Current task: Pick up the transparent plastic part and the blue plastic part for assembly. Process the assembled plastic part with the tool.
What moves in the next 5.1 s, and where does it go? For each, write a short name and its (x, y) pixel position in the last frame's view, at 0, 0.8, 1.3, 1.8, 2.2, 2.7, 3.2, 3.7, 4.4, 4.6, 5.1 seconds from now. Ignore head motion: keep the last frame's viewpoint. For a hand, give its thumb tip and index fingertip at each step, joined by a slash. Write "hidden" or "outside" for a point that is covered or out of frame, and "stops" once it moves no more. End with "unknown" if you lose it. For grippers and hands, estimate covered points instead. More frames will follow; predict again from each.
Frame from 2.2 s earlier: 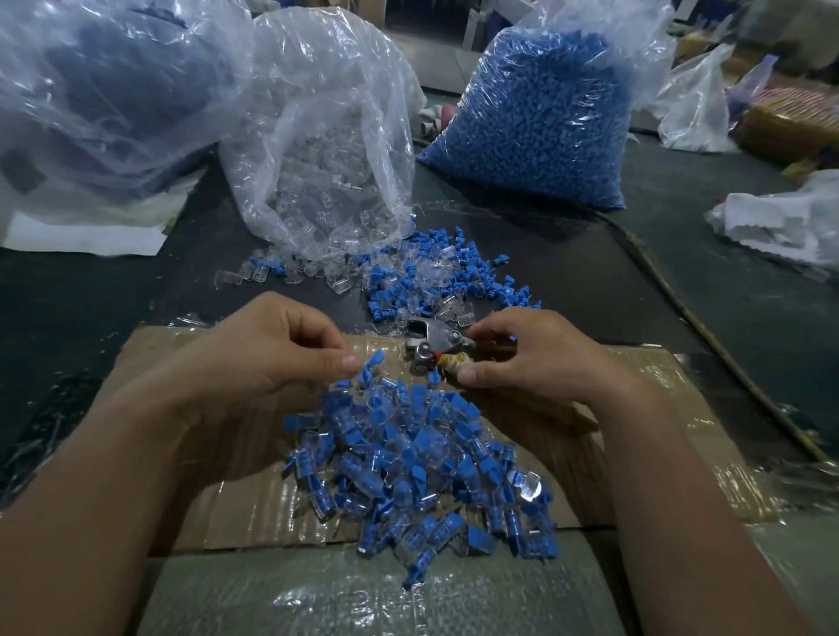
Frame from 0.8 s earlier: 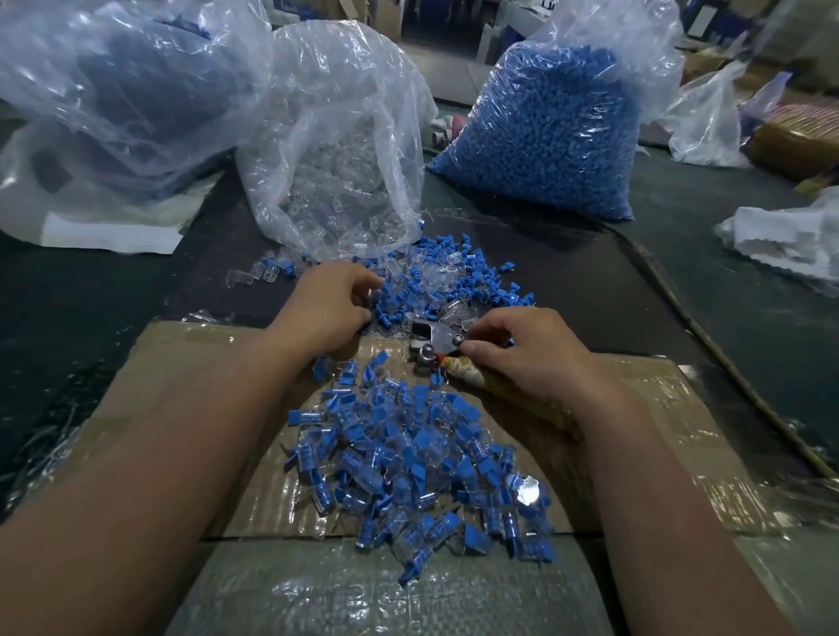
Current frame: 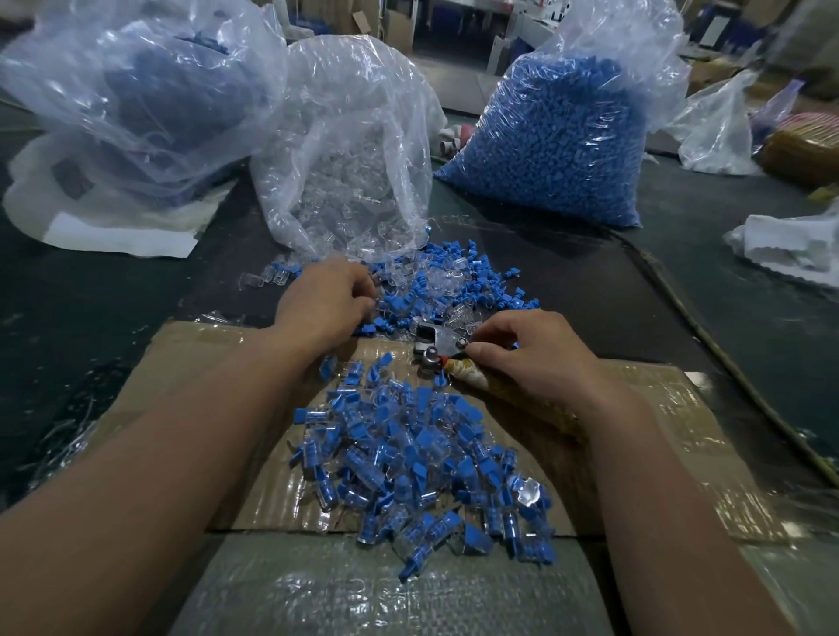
transparent plastic part: hidden (364, 289) (353, 304) (363, 305) (392, 314) (401, 322) (406, 331) (405, 332) (408, 338) (395, 322) (388, 321)
small blue plastic part: hidden hidden hidden (380, 303) (403, 310) (408, 320) (414, 331) (413, 334) (413, 338) (400, 321) (393, 319)
left hand: (373, 296)/(376, 299) (364, 300)/(369, 273) (350, 319)/(346, 300) (359, 311)/(354, 304) (391, 315)/(386, 307) (409, 330)/(408, 318) (408, 343)/(409, 337) (397, 343)/(407, 336) (408, 350)/(409, 338) (393, 332)/(392, 321) (389, 332)/(388, 319)
right hand: (461, 342)/(463, 341) (464, 337)/(462, 335) (357, 310)/(351, 304) (381, 294)/(376, 289) (407, 314)/(401, 302) (398, 328)/(400, 299) (401, 351)/(401, 326) (405, 346)/(402, 316) (404, 348)/(406, 320) (474, 338)/(481, 316) (478, 399)/(477, 353)

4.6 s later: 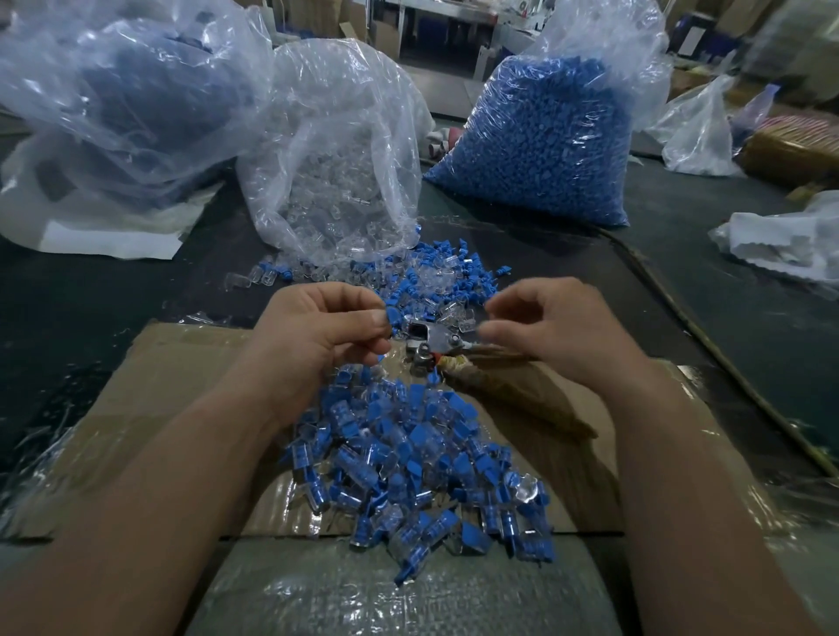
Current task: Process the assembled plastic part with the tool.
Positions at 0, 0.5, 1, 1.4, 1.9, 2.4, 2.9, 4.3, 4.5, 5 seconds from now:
pliers with taped and red handles: (472, 365) (464, 361) (466, 292) (437, 307) (433, 310) stops
transparent plastic part: (387, 317) (379, 316) (376, 301) (369, 288) (372, 291) (365, 285) (367, 287) (373, 294) (368, 284) (372, 292)
small blue plastic part: (392, 316) (385, 315) (380, 298) (372, 284) (373, 287) (368, 281) (369, 284) (374, 291) (370, 281) (373, 290)
left hand: (385, 327)/(384, 317) (381, 328)/(380, 315) (378, 306)/(373, 295) (374, 295)/(370, 284) (375, 294)/(373, 287) (372, 289)/(368, 280) (370, 291)/(367, 283) stops
right hand: (467, 333)/(474, 312) (473, 397)/(471, 351) (481, 325)/(476, 300) (457, 343)/(452, 308) (451, 350)/(448, 320) (446, 354)/(442, 321) (448, 353)/(441, 322) (449, 356)/(438, 328) (451, 356)/(441, 328) (448, 353)/(441, 338)

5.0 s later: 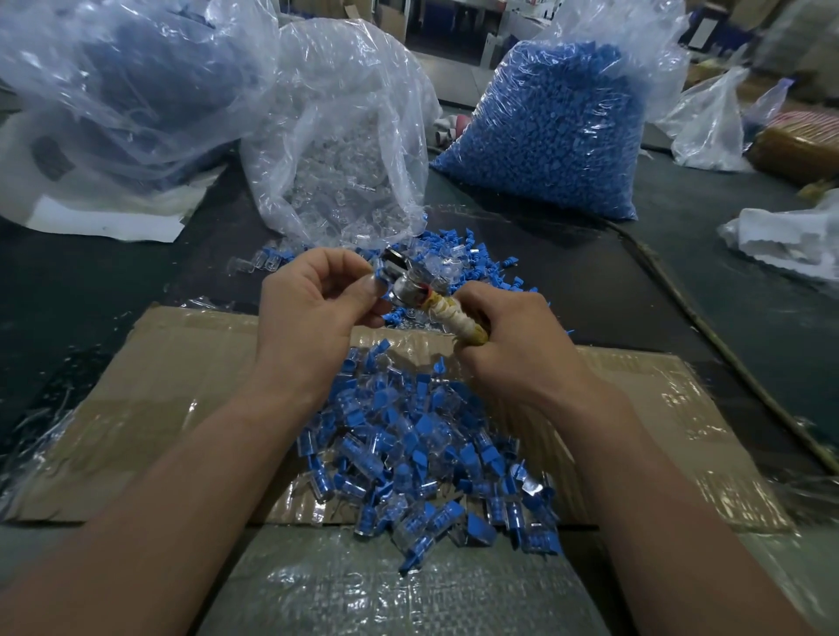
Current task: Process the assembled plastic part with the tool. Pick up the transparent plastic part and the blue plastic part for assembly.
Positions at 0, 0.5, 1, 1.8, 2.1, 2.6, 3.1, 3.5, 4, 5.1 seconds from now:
pliers with taped and red handles: (440, 303) (459, 314) (468, 344) (482, 354) stops
transparent plastic part: (379, 279) (358, 258) hidden hidden hidden hidden hidden hidden hidden hidden
small blue plastic part: (380, 277) (362, 255) hidden hidden hidden hidden hidden hidden hidden hidden
transparent plastic part: hidden hidden hidden hidden hidden (375, 302) (398, 309) (401, 310) (400, 307) (417, 314)
small blue plastic part: hidden hidden hidden hidden hidden hidden (403, 308) (407, 310) (415, 311) (423, 310)
left hand: (379, 282)/(380, 273) (361, 265)/(352, 254) (438, 399)/(441, 380) (394, 308)/(404, 283) (365, 310)/(378, 287) (368, 300)/(382, 282) (398, 314)/(407, 299) (398, 309)/(403, 298) (396, 311)/(399, 298) (417, 313)/(416, 295)
right hand: (455, 344)/(448, 328) (475, 346)/(467, 322) (462, 386)/(469, 320) (472, 341)/(484, 318) (471, 341)/(482, 323) (468, 319)/(473, 308) (404, 324)/(397, 304) (410, 313)/(405, 307) (414, 312)/(416, 308) (421, 305)/(442, 332)

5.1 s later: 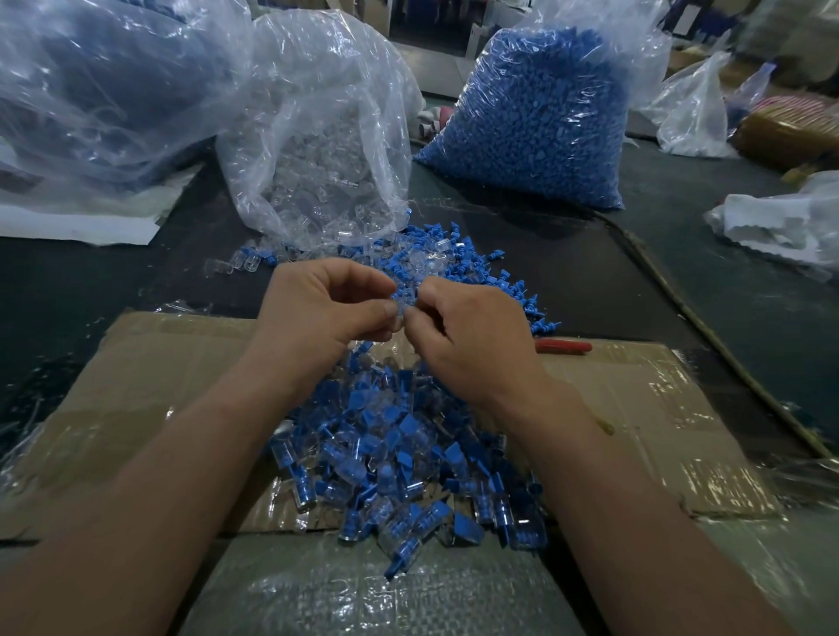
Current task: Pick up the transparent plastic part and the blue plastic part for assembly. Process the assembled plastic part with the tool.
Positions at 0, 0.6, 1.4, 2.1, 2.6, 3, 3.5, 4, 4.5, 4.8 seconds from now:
transparent plastic part: hidden hidden hidden hidden (358, 285) (358, 289) (362, 292) (351, 279) (380, 295) (371, 291)
transparent plastic part: hidden hidden hidden hidden hidden hidden hidden (479, 291) (424, 295) (483, 285)
left hand: (399, 310)/(397, 291) (387, 308)/(386, 291) (398, 341)/(405, 323) (380, 304)/(383, 299) (367, 290)/(354, 275) (350, 297)/(354, 275) (352, 296)/(355, 283) (342, 285)/(345, 273) (374, 300)/(375, 288) (362, 295)/(366, 283)
right hand: (403, 302)/(426, 328) (415, 297)/(427, 295) (448, 278)/(447, 274) (459, 286)/(455, 286) (454, 291)/(448, 286) (475, 287)/(469, 293) (472, 289)/(463, 285) (481, 275)/(462, 264) (426, 288)/(414, 269) (486, 274)/(487, 268)

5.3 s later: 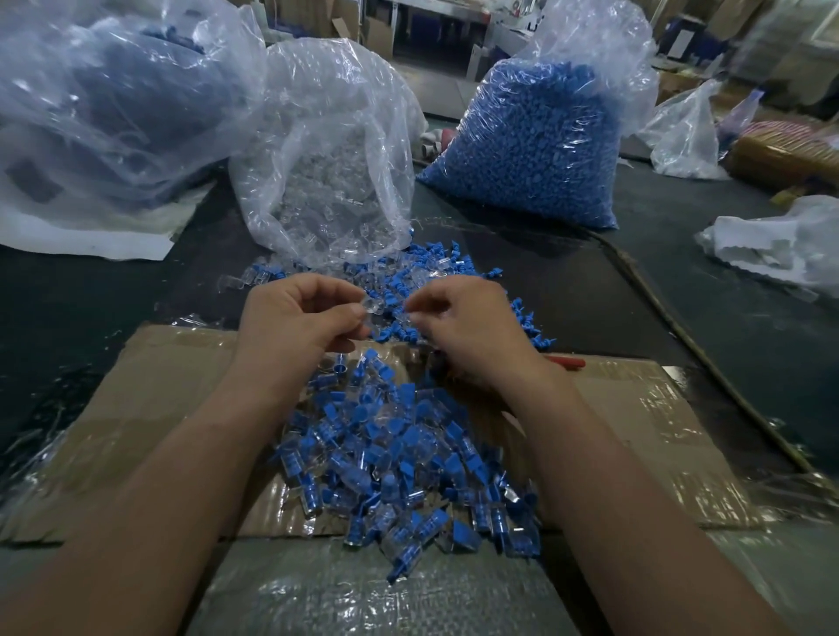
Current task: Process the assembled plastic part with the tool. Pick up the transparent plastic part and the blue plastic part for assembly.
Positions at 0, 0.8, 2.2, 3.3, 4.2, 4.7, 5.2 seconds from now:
pliers with taped and red handles: (561, 362) (561, 362) (561, 362) (561, 362) (483, 336) (445, 306) (435, 317)
transparent plastic part: (371, 306) (374, 307) (396, 320) (399, 328) (359, 297) (376, 295) (374, 292)
small blue plastic part: hidden (420, 292) (399, 316) (404, 328) (366, 294) (381, 291) (377, 288)
left hand: (363, 309)/(364, 298) (369, 310)/(370, 300) (393, 322)/(395, 313) (403, 336)/(401, 325) (361, 300)/(358, 293) (375, 299)/(375, 291) (375, 297)/(375, 289)
right hand: (407, 310)/(397, 298) (415, 291)/(417, 293) (392, 323)/(404, 329) (392, 345)/(393, 298) (501, 369)/(498, 356) (466, 353)/(452, 316) (447, 362)/(441, 333)

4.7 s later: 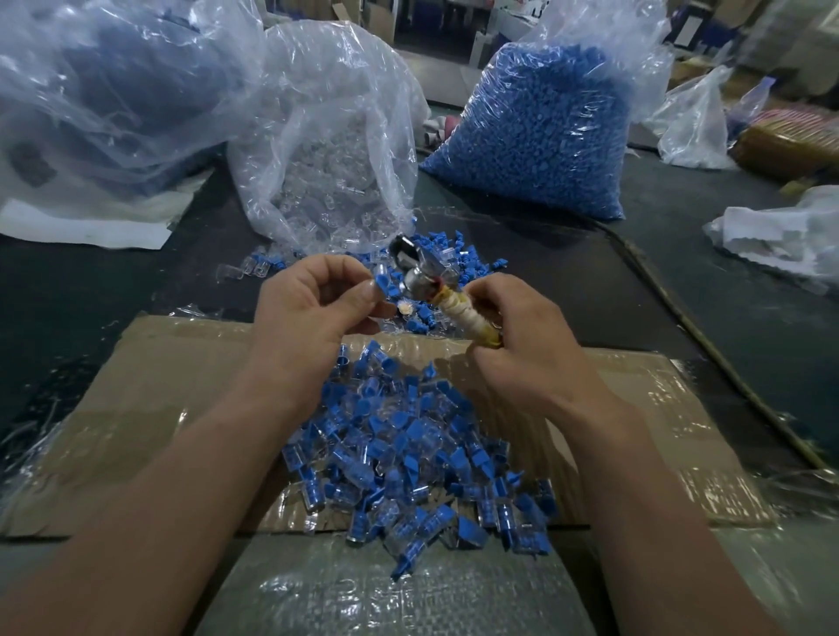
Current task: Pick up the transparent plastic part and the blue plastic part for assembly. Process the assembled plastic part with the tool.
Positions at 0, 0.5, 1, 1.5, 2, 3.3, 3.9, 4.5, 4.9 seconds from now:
pliers with taped and red handles: (450, 296) (438, 308) (438, 313) (454, 306) (491, 299) (465, 339) (578, 363) stops
left hand: (377, 288)/(377, 280) (377, 286)/(377, 277) (379, 289)/(379, 286) (369, 286)/(361, 273) (414, 342)/(423, 333) (414, 337)/(412, 300) (445, 349)/(419, 321) (427, 337)/(423, 321) (405, 310)/(408, 282)
right hand: (470, 345)/(456, 307) (451, 354)/(444, 324) (450, 357)/(441, 333) (473, 350)/(458, 318) (505, 337)/(498, 308) (453, 384)/(477, 322) (415, 318)/(417, 327) (419, 311)/(433, 331) (405, 341)/(402, 292)

